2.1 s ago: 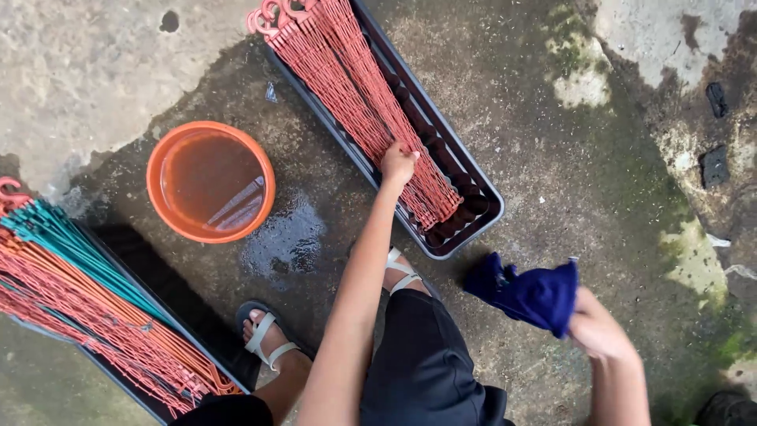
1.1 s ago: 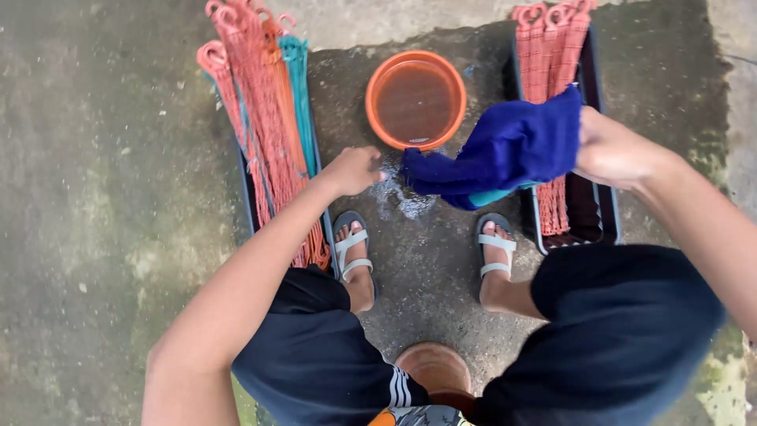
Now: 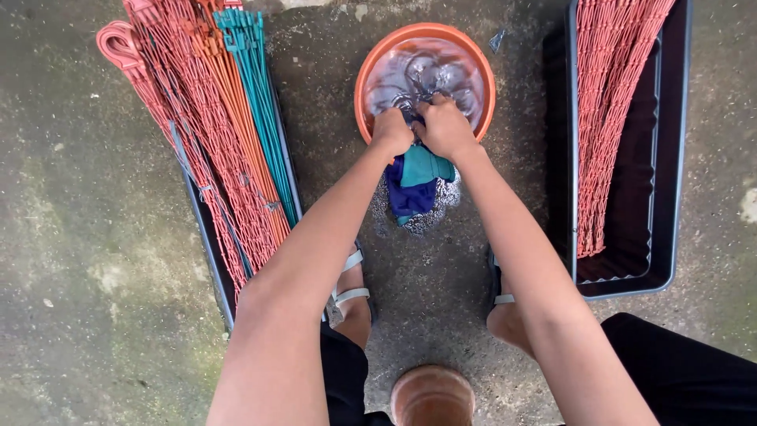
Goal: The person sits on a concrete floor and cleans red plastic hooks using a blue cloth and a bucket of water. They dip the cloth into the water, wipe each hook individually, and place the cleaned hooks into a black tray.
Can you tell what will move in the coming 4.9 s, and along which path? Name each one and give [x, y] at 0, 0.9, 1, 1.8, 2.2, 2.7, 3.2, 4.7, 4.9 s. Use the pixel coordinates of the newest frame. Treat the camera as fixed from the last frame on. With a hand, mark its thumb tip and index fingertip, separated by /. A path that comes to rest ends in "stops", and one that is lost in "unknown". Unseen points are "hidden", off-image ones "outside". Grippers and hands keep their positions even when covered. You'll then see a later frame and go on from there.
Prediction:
blue and teal cloth: [416, 175] [426, 149] [424, 157] [420, 182] [407, 197] [392, 172] [390, 176] [311, 203] [308, 208]
left hand: [407, 135]/[402, 130] [446, 139]/[449, 137] [442, 132]/[444, 139] [443, 140]/[433, 152] [458, 151]/[439, 164] [460, 153]/[449, 162] [471, 154]/[455, 169] [202, 57]/[194, 50] unknown
right hand: [416, 123]/[424, 116] [428, 85]/[420, 70] [423, 77]/[419, 78] [413, 63]/[432, 96] [419, 74]/[430, 104] [424, 91]/[436, 122] [423, 97]/[438, 126] [322, 203]/[313, 194] [318, 204]/[312, 187]

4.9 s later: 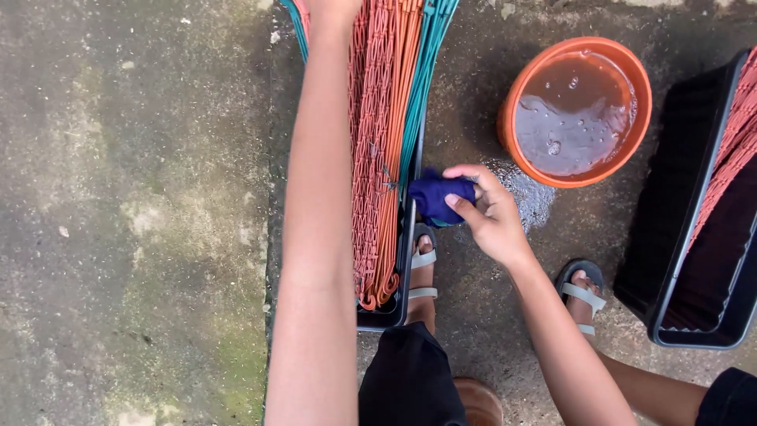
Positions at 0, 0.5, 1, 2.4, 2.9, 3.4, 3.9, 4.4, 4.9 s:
blue and teal cloth: [438, 198] [453, 193] [421, 248] [432, 222] [620, 207] outside [746, 338] outside outside
red plastic hook with chains: hidden [415, 161] [518, 196] [389, 159] [543, 191] outside [688, 367] outside [738, 405]
right hand: [449, 196]/[449, 176] [433, 198]/[449, 147] [425, 204]/[415, 217] [442, 136]/[424, 146] [696, 57]/outside outside outside outside outside

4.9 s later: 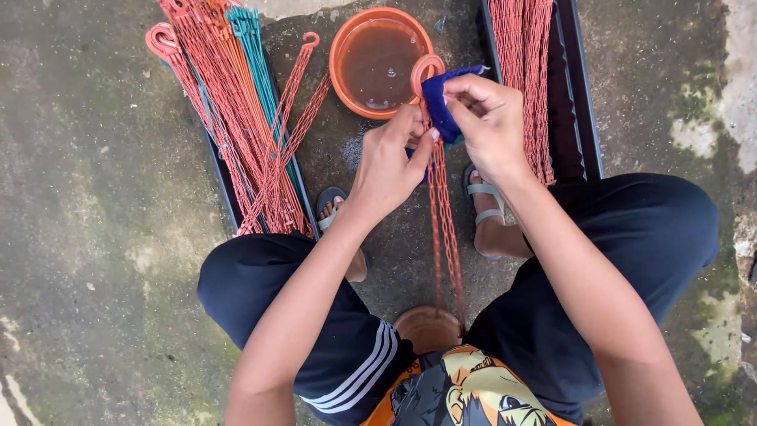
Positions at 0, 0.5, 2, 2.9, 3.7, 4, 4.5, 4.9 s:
blue and teal cloth: [440, 106] [450, 103] [475, 113] [457, 92] [437, 95] stops
left hand: [430, 132]/[426, 126] [416, 126]/[412, 76] [420, 122]/[434, 104] [434, 123]/[442, 114] [428, 118]/[436, 103] [424, 122]/[432, 91] [418, 122]/[423, 114] [421, 113]/[428, 101]
right hand: [444, 97]/[435, 93] [492, 71]/[450, 65] [496, 98]/[482, 90] [450, 94]/[445, 96] [432, 106]/[426, 94] [430, 107]/[421, 85] [431, 102]/[426, 92] [435, 101]/[430, 91]

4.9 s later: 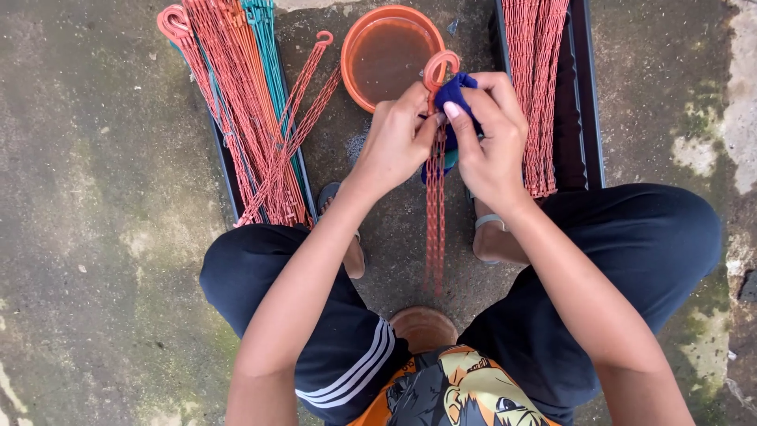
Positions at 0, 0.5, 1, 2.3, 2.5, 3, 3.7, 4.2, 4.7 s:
blue and teal cloth: [454, 101] [448, 106] [446, 105] [461, 79] [449, 76] [469, 65] [478, 82] [463, 77] [472, 85]
red plastic hook with chains: [435, 175] [437, 179] [433, 181] [448, 190] [447, 186] [445, 176] [447, 170] [448, 186] [430, 173]
left hand: [435, 113]/[443, 101] [430, 108]/[425, 91] [426, 114]/[429, 94] [440, 130]/[448, 95] [438, 121]/[447, 82] [436, 119]/[446, 95] [443, 116]/[451, 87] [433, 124]/[453, 83] [437, 113]/[441, 102]
right hand: [453, 101]/[447, 92] [448, 107]/[443, 99] [444, 110]/[443, 99] [475, 72]/[467, 65] [463, 85]/[448, 82] [468, 76]/[471, 66] [477, 83]/[459, 89] [467, 87]/[461, 80] [483, 98]/[469, 86]

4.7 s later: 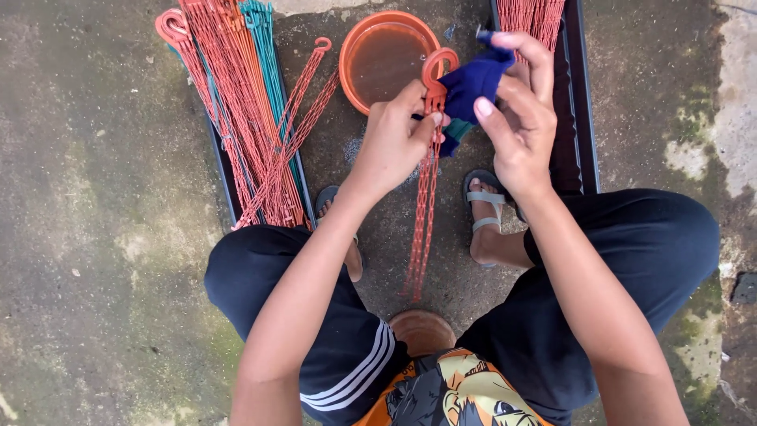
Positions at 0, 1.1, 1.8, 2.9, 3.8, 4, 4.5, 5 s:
blue and teal cloth: [471, 89] [485, 77] [470, 91] [469, 93] [471, 103] [472, 109] [464, 125] [452, 123]
red plastic hook with chains: [428, 175] [425, 173] [442, 79] [437, 151] [433, 122] [430, 119] [424, 130] [441, 147]
left hand: [436, 116]/[439, 105] [442, 105]/[451, 110] [442, 90]/[455, 62] [454, 111]/[462, 105] [425, 73]/[435, 56] [420, 70]/[430, 53] [427, 78]/[437, 63] [452, 90]/[461, 80]
right hand: [482, 101]/[468, 90] [509, 56]/[500, 77] [465, 81]/[461, 61] [471, 94]/[453, 86] [468, 102]/[465, 83] [487, 95]/[489, 77] [467, 113]/[468, 97] [436, 123]/[436, 124]

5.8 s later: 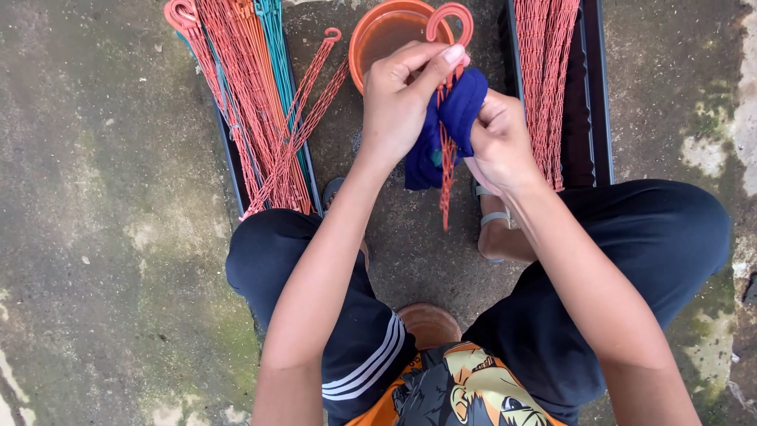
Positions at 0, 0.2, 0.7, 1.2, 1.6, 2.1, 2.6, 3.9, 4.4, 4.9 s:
blue and teal cloth: [455, 118] [463, 121] [447, 134] [458, 124] [451, 140] [477, 103] [465, 117] [432, 147] [449, 128] [452, 139]
red plastic hook with chains: [446, 118] [465, 137] [447, 133] [440, 132] [447, 128] [454, 120] [446, 139] [430, 130] [445, 123] [439, 124]
left hand: [457, 52]/[466, 57] [468, 67]/[470, 74] [443, 52]/[441, 81] [447, 58]/[453, 75] [452, 66]/[460, 81] [462, 72]/[465, 67] [461, 75]/[466, 63] [419, 44]/[425, 47] [455, 61]/[425, 96] [437, 50]/[424, 82]
right hand: [449, 110]/[456, 125] [466, 84]/[475, 131] [457, 99]/[479, 146] [454, 111]/[455, 130] [464, 94]/[480, 138] [465, 88]/[471, 105] [462, 93]/[448, 95] [428, 146]/[439, 154] [439, 138]/[452, 143] [459, 113]/[439, 123]

